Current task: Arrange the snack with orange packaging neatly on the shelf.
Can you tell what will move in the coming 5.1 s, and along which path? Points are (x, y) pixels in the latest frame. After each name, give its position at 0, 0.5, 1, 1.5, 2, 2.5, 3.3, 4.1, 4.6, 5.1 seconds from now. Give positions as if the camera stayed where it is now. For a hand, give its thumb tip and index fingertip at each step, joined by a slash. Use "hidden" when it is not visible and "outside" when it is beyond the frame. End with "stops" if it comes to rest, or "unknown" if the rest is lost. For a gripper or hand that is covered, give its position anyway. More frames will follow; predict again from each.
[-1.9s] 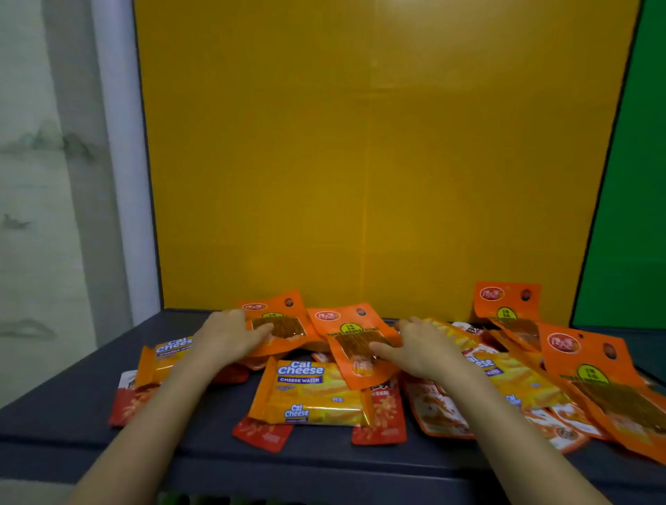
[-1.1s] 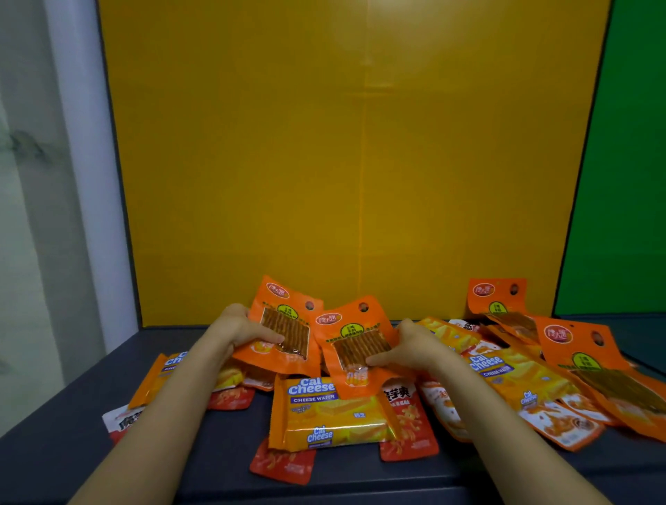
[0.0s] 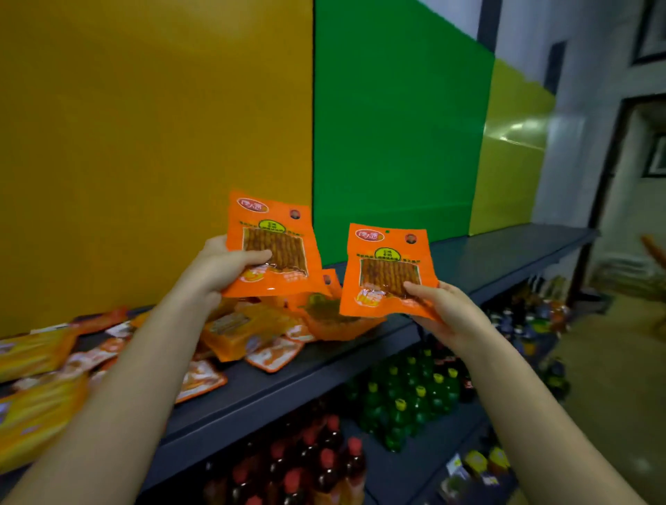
orange spicy-strip snack pouch: (274, 248) (385, 277) (375, 271) (349, 271) (359, 265) stops
orange spicy-strip snack pouch: (388, 274) (491, 280) (454, 263) (417, 270) (406, 285) stops
orange spicy-strip snack pouch: (333, 310) (333, 310) (333, 310) (333, 310) (333, 310) (333, 310) (333, 314) (227, 299) (240, 291) (328, 243)
orange spicy-strip snack pouch: (267, 265) (267, 265) (267, 265) (267, 265) (267, 265) (267, 265) (267, 265) (268, 269) (276, 265) (369, 225)
left hand: (272, 255)/(268, 241) (400, 278)/(389, 273) (391, 271)/(390, 269) (377, 268)/(353, 277) (356, 261)/(346, 261) (337, 287)/(305, 304) (347, 311)/(295, 291) (225, 296)/(216, 290) (237, 285)/(230, 278) (326, 238)/(318, 231)
right hand: (400, 285)/(399, 281) (497, 288)/(494, 285) (458, 268)/(453, 266) (422, 270)/(417, 270) (417, 278)/(415, 276) (416, 258)/(409, 257) (347, 269)/(343, 270) (279, 277)/(288, 279) (291, 267)/(295, 267) (382, 226)/(385, 228)

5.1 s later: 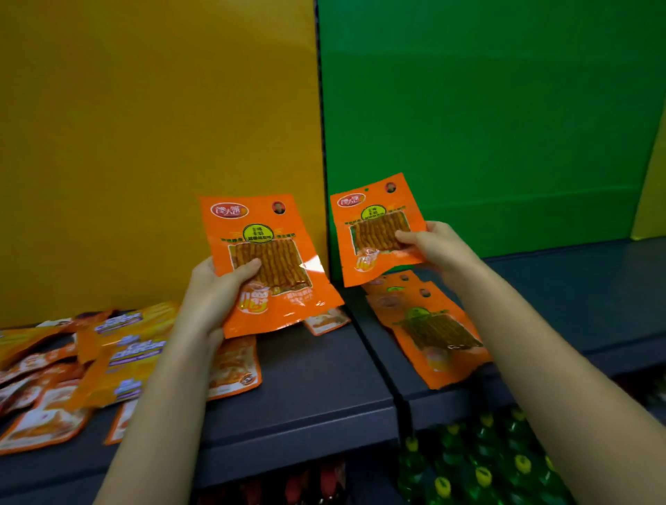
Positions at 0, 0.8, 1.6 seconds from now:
orange spicy-strip snack pouch: (267, 263) (566, 255) (501, 268)
orange spicy-strip snack pouch: (380, 231) (601, 228) (543, 289)
left hand: (260, 256)/(253, 245) (522, 253)/(517, 252) (482, 271)/(461, 282)
right hand: (393, 235)/(395, 238) (634, 231)/(639, 232) (578, 287)/(569, 284)

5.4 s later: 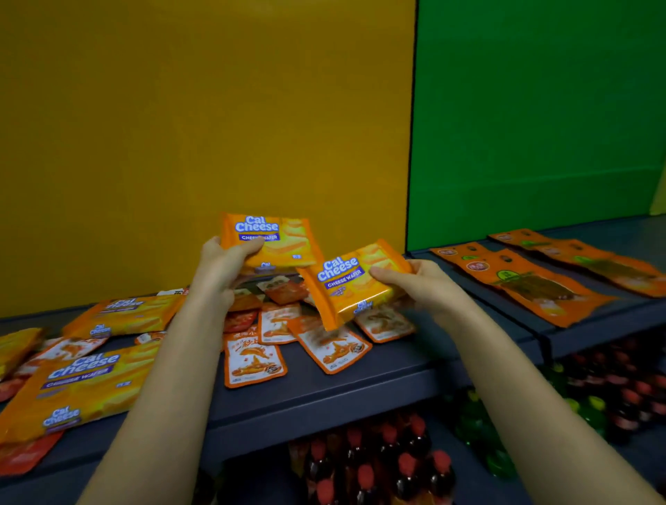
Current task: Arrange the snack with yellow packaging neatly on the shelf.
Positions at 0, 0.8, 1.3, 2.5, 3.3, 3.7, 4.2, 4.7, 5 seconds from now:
yellow Cal Cheese wafer pack: (271, 243) (591, 259) outside (611, 226) (591, 227) stops
yellow Cal Cheese wafer pack: (357, 281) outside outside outside (653, 236) stops
left hand: (263, 238)/(251, 233) (602, 254)/(586, 243) outside (615, 223)/(601, 227) (585, 226)/(568, 235) (601, 216)/(582, 217) (651, 203)/(627, 202) outside/(664, 337) (657, 454)/(612, 461)
right hand: (370, 272)/(379, 275) outside outside outside outside/(651, 235) outside/(657, 232) outside/(647, 206) outside/(637, 269) (620, 332)/(577, 319)

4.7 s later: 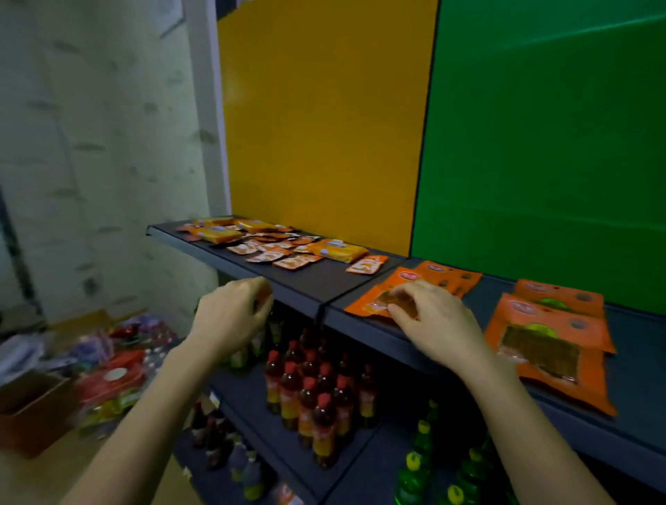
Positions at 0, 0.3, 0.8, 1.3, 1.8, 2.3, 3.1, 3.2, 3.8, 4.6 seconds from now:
yellow Cal Cheese wafer pack: (219, 234) (219, 234) (219, 234) (219, 234) (219, 234) (224, 237) (218, 224) (216, 216) (268, 216) (508, 380)
yellow Cal Cheese wafer pack: (338, 250) (338, 250) (338, 250) (338, 250) (333, 248) (327, 247) (311, 227) (310, 225) (287, 228) outside
left hand: (275, 287)/(270, 280) (209, 294)/(208, 292) (220, 259)/(220, 258) (245, 232)/(248, 231) (236, 224)/(237, 224) (217, 227)/(216, 220) (212, 220)/(214, 216) (213, 212)/(211, 206) (260, 213)/(258, 208) (468, 351)/(488, 340)
right hand: (387, 298)/(387, 287) (290, 287)/(296, 277) (281, 257)/(289, 254) (323, 233)/(344, 234) (318, 241)/(356, 248) (309, 244)/(358, 244) (313, 227)/(332, 222) (312, 223)/(333, 219) (313, 232)/(308, 231) outside

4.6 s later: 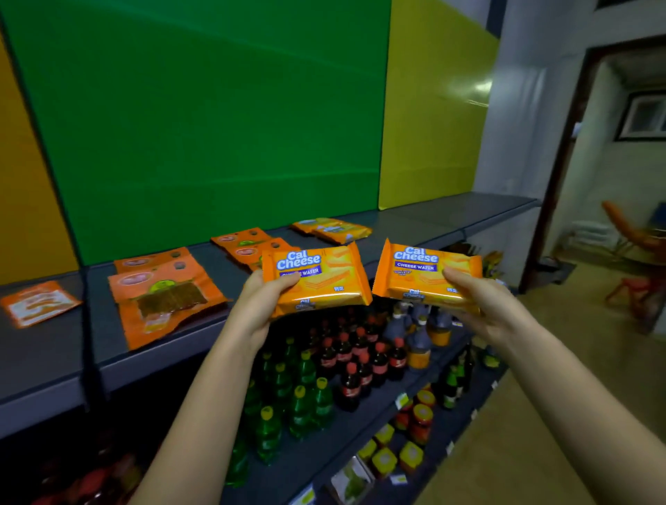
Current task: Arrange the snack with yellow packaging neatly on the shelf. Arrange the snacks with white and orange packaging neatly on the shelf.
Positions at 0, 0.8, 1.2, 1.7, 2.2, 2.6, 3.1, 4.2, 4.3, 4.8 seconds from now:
yellow Cal Cheese wafer pack: (315, 277) (374, 240) (368, 246) (369, 242) (369, 242) (369, 242) (369, 242) hidden hidden hidden
yellow Cal Cheese wafer pack: (429, 275) (446, 218) (412, 205) (389, 205) (376, 206) (383, 203) (383, 203) hidden hidden hidden
left hand: (299, 274)/(296, 263) (373, 232)/(357, 229) (363, 234)/(341, 235) (368, 220)/(339, 228) (353, 209)/(337, 209) (351, 215)/(334, 219) (321, 234)/(299, 240) outside unknown
right hand: (440, 268)/(439, 272) (450, 216)/(448, 216) (410, 205)/(407, 205) (383, 205)/(379, 206) (368, 206)/(372, 209) (366, 201)/(364, 194) (348, 201)/(339, 195) outside outside outside

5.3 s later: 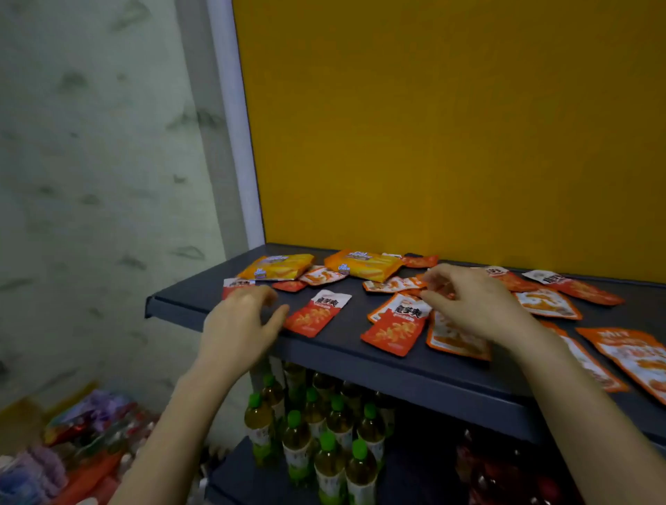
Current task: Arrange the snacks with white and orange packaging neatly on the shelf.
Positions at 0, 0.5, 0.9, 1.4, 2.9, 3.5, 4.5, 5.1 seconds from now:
yellow Cal Cheese wafer pack: (277, 267) (277, 267) (281, 268) (281, 263) (272, 253) (382, 218) hidden hidden
yellow Cal Cheese wafer pack: (364, 264) (364, 264) (363, 265) (371, 266) (354, 259) (519, 221) hidden hidden
left hand: (286, 298)/(277, 292) (270, 257)/(247, 266) (281, 263)/(263, 272) (280, 263)/(270, 259) (275, 252)/(267, 246) (367, 211)/(369, 202) unknown
right hand: (418, 288)/(418, 276) (373, 250)/(398, 275) (354, 249)/(382, 269) (350, 257)/(396, 256) (345, 246)/(368, 251) (530, 210)/(535, 222) unknown

